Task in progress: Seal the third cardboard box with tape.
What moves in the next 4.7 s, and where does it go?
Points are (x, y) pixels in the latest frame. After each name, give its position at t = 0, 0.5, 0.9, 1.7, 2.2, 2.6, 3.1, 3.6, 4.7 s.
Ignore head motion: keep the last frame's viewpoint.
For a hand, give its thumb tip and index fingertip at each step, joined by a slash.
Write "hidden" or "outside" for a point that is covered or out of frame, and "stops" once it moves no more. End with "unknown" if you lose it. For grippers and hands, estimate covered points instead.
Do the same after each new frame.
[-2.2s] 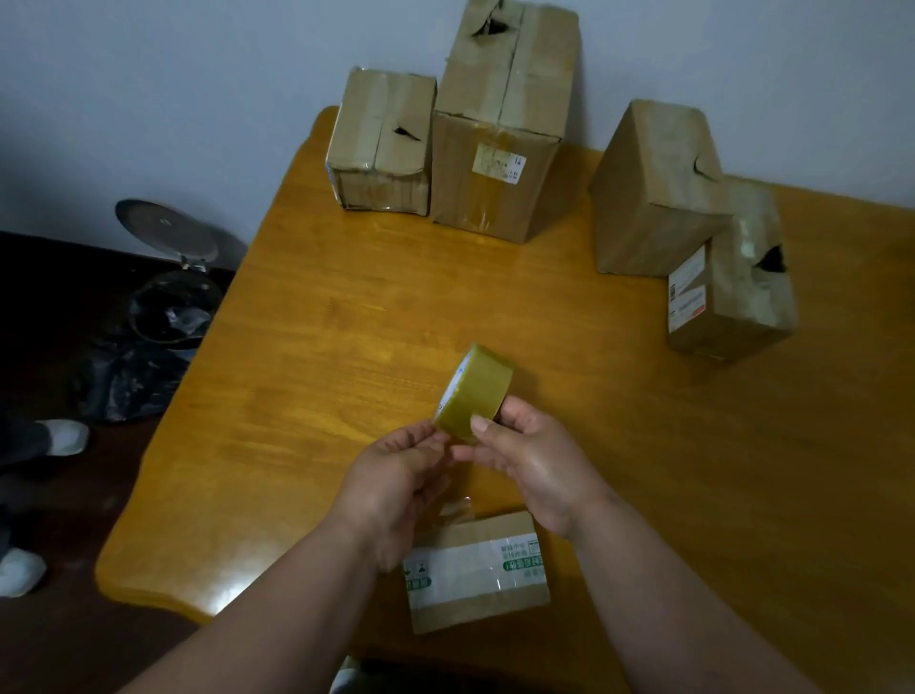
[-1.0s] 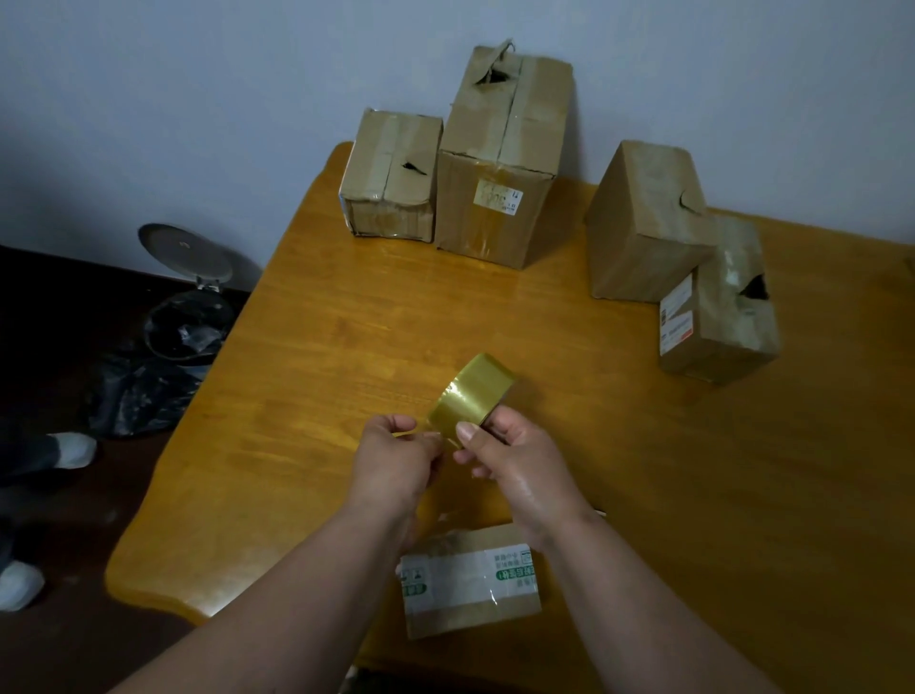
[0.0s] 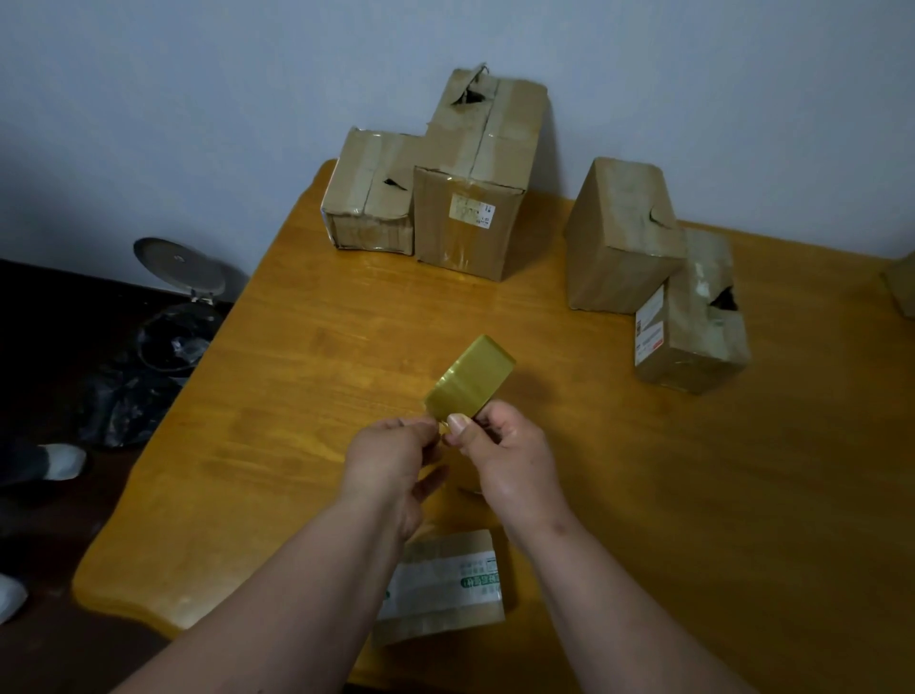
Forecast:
roll of yellowish packing tape: (470, 379) (481, 371) (491, 385) (426, 372) (395, 378) (406, 383) (408, 391) (406, 398) (397, 411)
left hand: (433, 425)/(436, 424) (441, 410)/(447, 431) (459, 405)/(458, 421) (403, 404)/(382, 393) (377, 415)/(363, 403) (375, 427)/(376, 407) (385, 399)/(377, 405) (375, 392)/(373, 411) (356, 375)/(350, 379)
right hand: (451, 415)/(450, 427) (462, 409)/(462, 422) (478, 409)/(470, 419) (390, 427)/(405, 391) (375, 429)/(384, 413) (387, 419)/(377, 411) (384, 440)/(385, 407) (373, 419)/(390, 442) (399, 407)/(394, 414)

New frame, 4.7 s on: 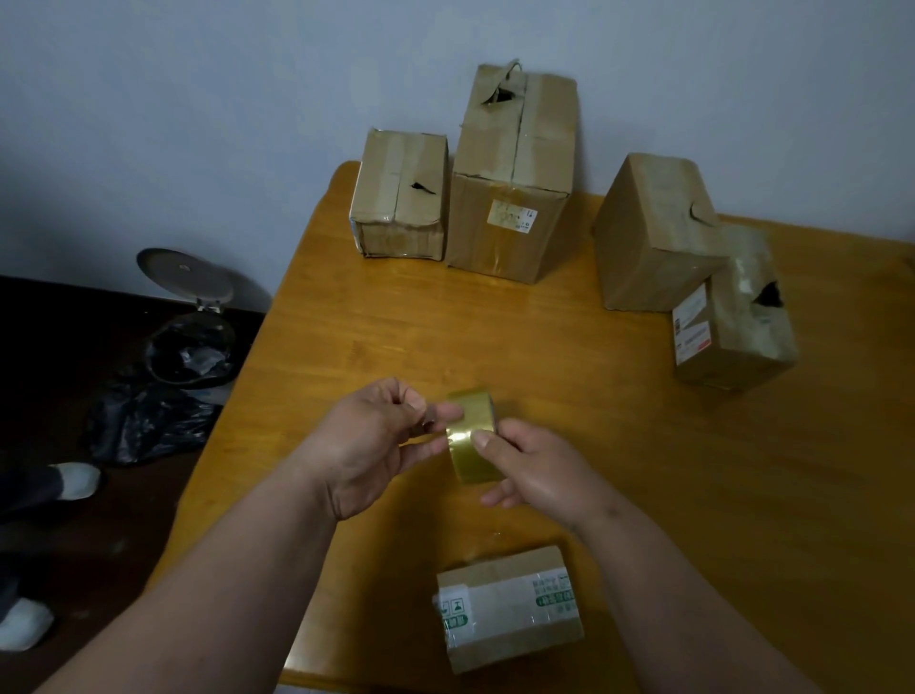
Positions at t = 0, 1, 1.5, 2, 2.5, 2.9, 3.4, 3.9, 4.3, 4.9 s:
roll of yellowish packing tape: (472, 436) (443, 434) (418, 437) (411, 438) (433, 487) stops
small cardboard box with white and green tape: (508, 608) (508, 608) (508, 608) (508, 608) (508, 608) (508, 608) (514, 603) (510, 604) (574, 616) (867, 571)
left hand: (423, 400)/(422, 406) (300, 448)/(292, 454) (280, 475)/(279, 473) (312, 479)/(302, 481) (297, 523)/(312, 479) (357, 550)/(348, 553) (524, 646)/(510, 565) (516, 624)/(492, 540) (575, 624)/(572, 569) (902, 555)/(818, 521)
right hand: (470, 431)/(462, 437) (460, 468)/(465, 459) (435, 466)/(440, 464) (431, 468)/(426, 486) (430, 509)/(426, 513) (541, 507)/(541, 526) (539, 563)/(544, 525) (539, 565)/(546, 539) (618, 585)/(626, 575) outside

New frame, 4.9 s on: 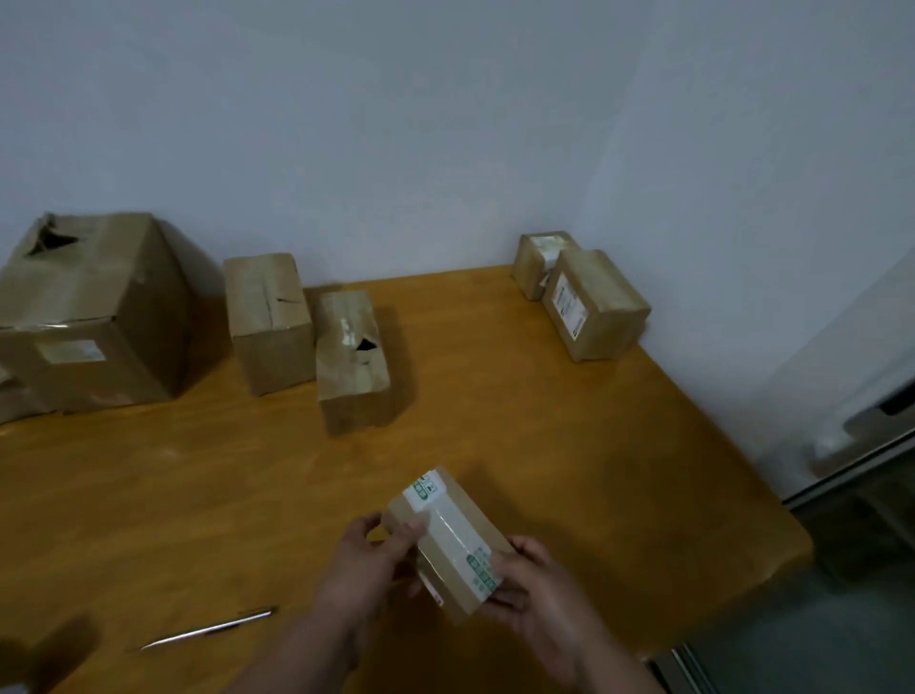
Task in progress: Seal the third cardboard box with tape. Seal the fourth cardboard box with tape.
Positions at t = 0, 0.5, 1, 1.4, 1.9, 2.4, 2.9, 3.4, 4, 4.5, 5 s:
small cardboard box with white and green tape: (449, 544) (498, 406) (525, 332) (535, 320) stops
long cardboard box with a hole and a red-white label: (352, 361) (352, 361) (352, 361) (352, 361) (352, 361) (359, 394) (343, 485) (177, 546) (139, 518) (152, 510) (148, 512)
left hand: (427, 524)/(398, 521) (502, 420)/(465, 387) (536, 340)/(513, 319) (512, 362)/(491, 348) (349, 421)/(325, 419) (337, 456)/(337, 440) (332, 596)/(336, 576) (143, 588)/(125, 584) (96, 536)/(87, 460) (122, 526)/(136, 462) (143, 550)/(110, 454)
right hand: (487, 563)/(485, 552) (524, 419)/(527, 419) (541, 347)/(546, 340) (536, 356)/(561, 338) (400, 378)/(403, 371) (374, 422)/(400, 414) (320, 560)/(416, 479) (216, 623)/(265, 478) (146, 554)/(167, 448) (128, 554)/(149, 465) (132, 559)/(152, 463)

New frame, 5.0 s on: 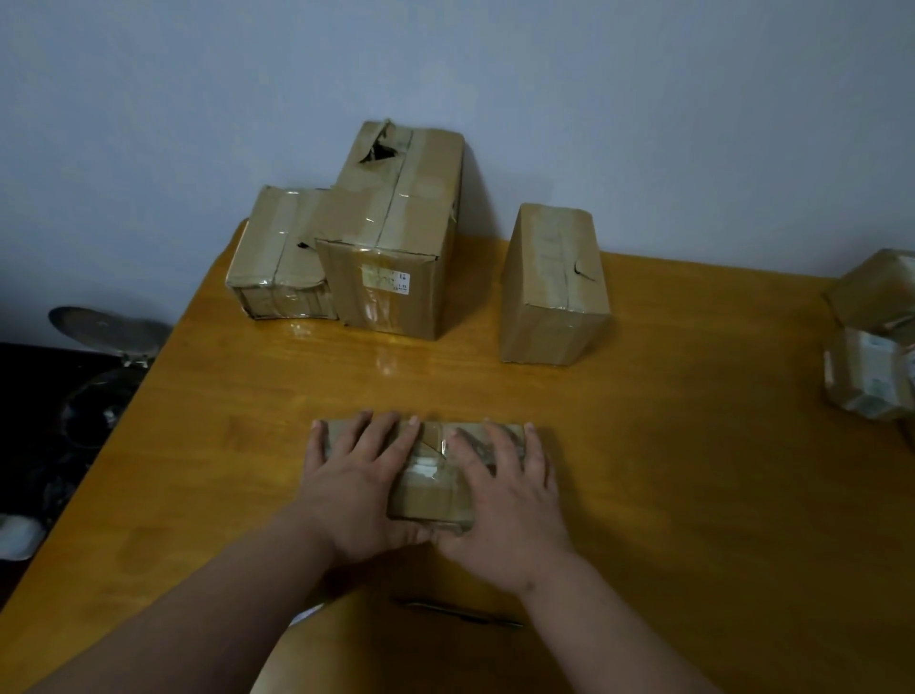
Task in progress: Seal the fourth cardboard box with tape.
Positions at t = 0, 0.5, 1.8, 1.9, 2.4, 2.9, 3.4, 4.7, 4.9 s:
roll of yellowish packing tape: (309, 611) (309, 611) (259, 628) (284, 610) (359, 629) (469, 669) (521, 574) (561, 432) (547, 422)
long cardboard box with a hole and a red-white label: (429, 474) (410, 477) (408, 486) (408, 486) (408, 486) (408, 486) (408, 486) (420, 471) (417, 468)
left hand: (435, 525)/(412, 406) (341, 447)/(304, 381) (183, 668)/(205, 636) (188, 658)/(220, 623) (242, 646)/(252, 632) (250, 654)/(258, 655) (300, 559)/(308, 562) (442, 443)/(450, 408) (451, 449)/(466, 425)
right hand: (426, 530)/(449, 430) (388, 514)/(411, 452) (206, 636)/(245, 643) (234, 619)/(271, 626) (327, 632)/(365, 664) (426, 646)/(467, 678) (489, 546)/(519, 530) (536, 417)/(543, 420) (529, 410)/(538, 413)

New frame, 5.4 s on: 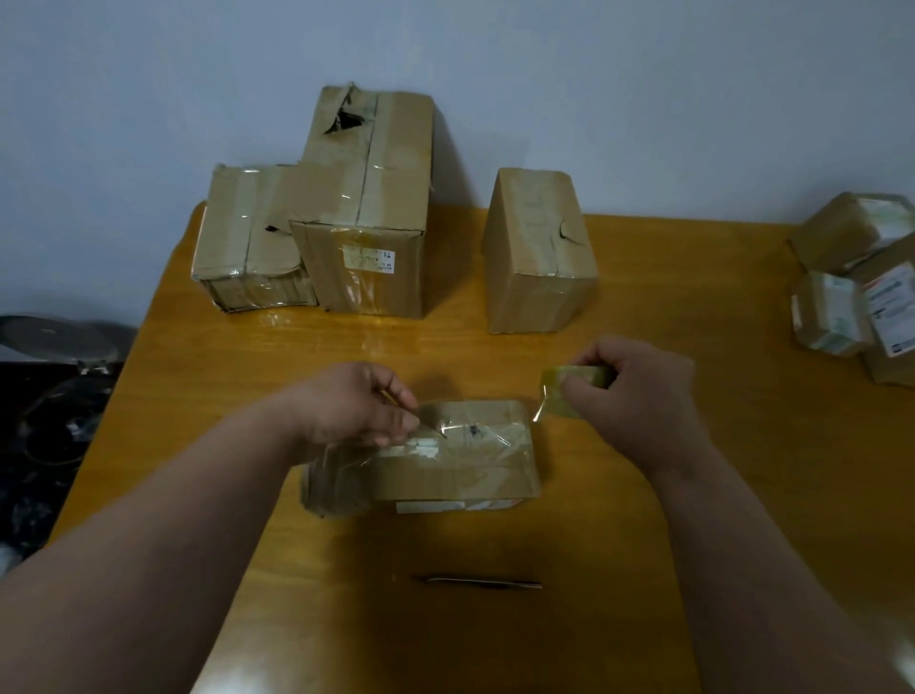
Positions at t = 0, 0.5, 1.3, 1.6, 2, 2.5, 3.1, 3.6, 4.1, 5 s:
roll of yellowish packing tape: (572, 391) (553, 396) (551, 400) (547, 404) (541, 407) (527, 425) (504, 457) (538, 457) (535, 462) (497, 423)
long cardboard box with a hole and a red-white label: (425, 458) (423, 455) (417, 453) (414, 457) (413, 460) (399, 472) (367, 512) (349, 522) (340, 534) (318, 547)
left hand: (412, 429)/(413, 412) (406, 409)/(395, 408) (379, 417)/(377, 396) (400, 415)/(396, 383) (453, 417)/(419, 414) (439, 415)/(402, 429) (439, 461)/(451, 407) (466, 463)/(474, 436) (489, 491)/(474, 485) (492, 439)/(475, 366)
right hand: (558, 373)/(572, 381) (534, 392)/(546, 391) (529, 392)/(541, 389) (523, 396)/(533, 391) (519, 401)/(528, 394) (517, 398)/(526, 412) (504, 443)/(488, 434) (524, 449)/(530, 438) (531, 450)/(530, 433) (505, 433)/(500, 419)

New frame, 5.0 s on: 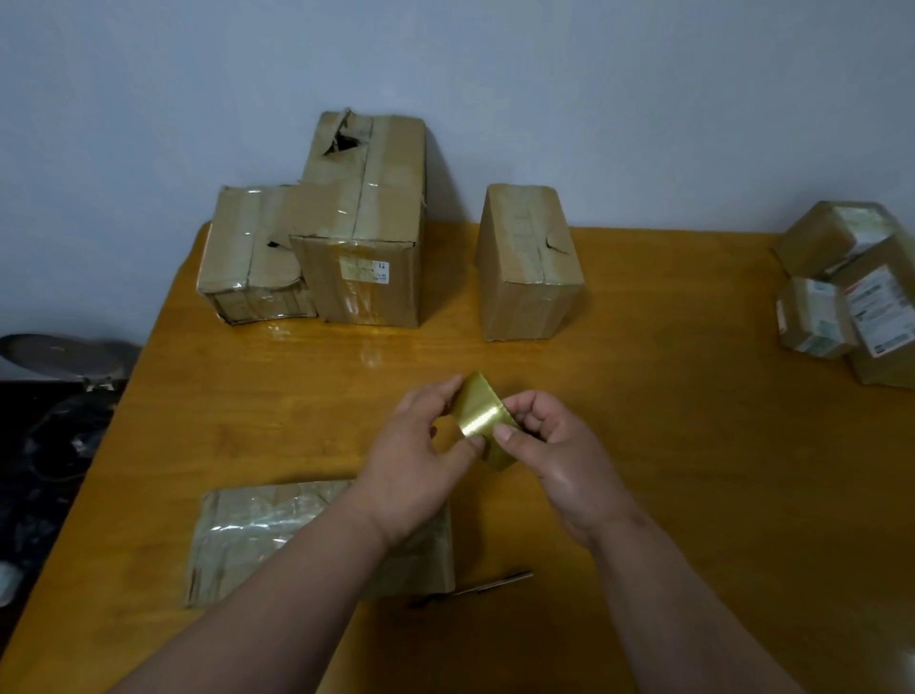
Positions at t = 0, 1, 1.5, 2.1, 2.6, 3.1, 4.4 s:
roll of yellowish packing tape: (485, 419) (474, 420) (479, 415) (486, 428) (487, 442) (483, 443) (393, 427)
left hand: (480, 435)/(464, 366) (461, 440)/(445, 380) (451, 437)/(455, 427) (480, 460)/(453, 402) (481, 475)/(463, 416) (472, 477)/(454, 417) (391, 467)/(373, 415)
right hand: (491, 428)/(487, 415) (482, 431)/(481, 399) (483, 427)/(484, 396) (492, 429)/(483, 408) (505, 443)/(483, 428) (509, 452)/(483, 440) (413, 440)/(393, 434)

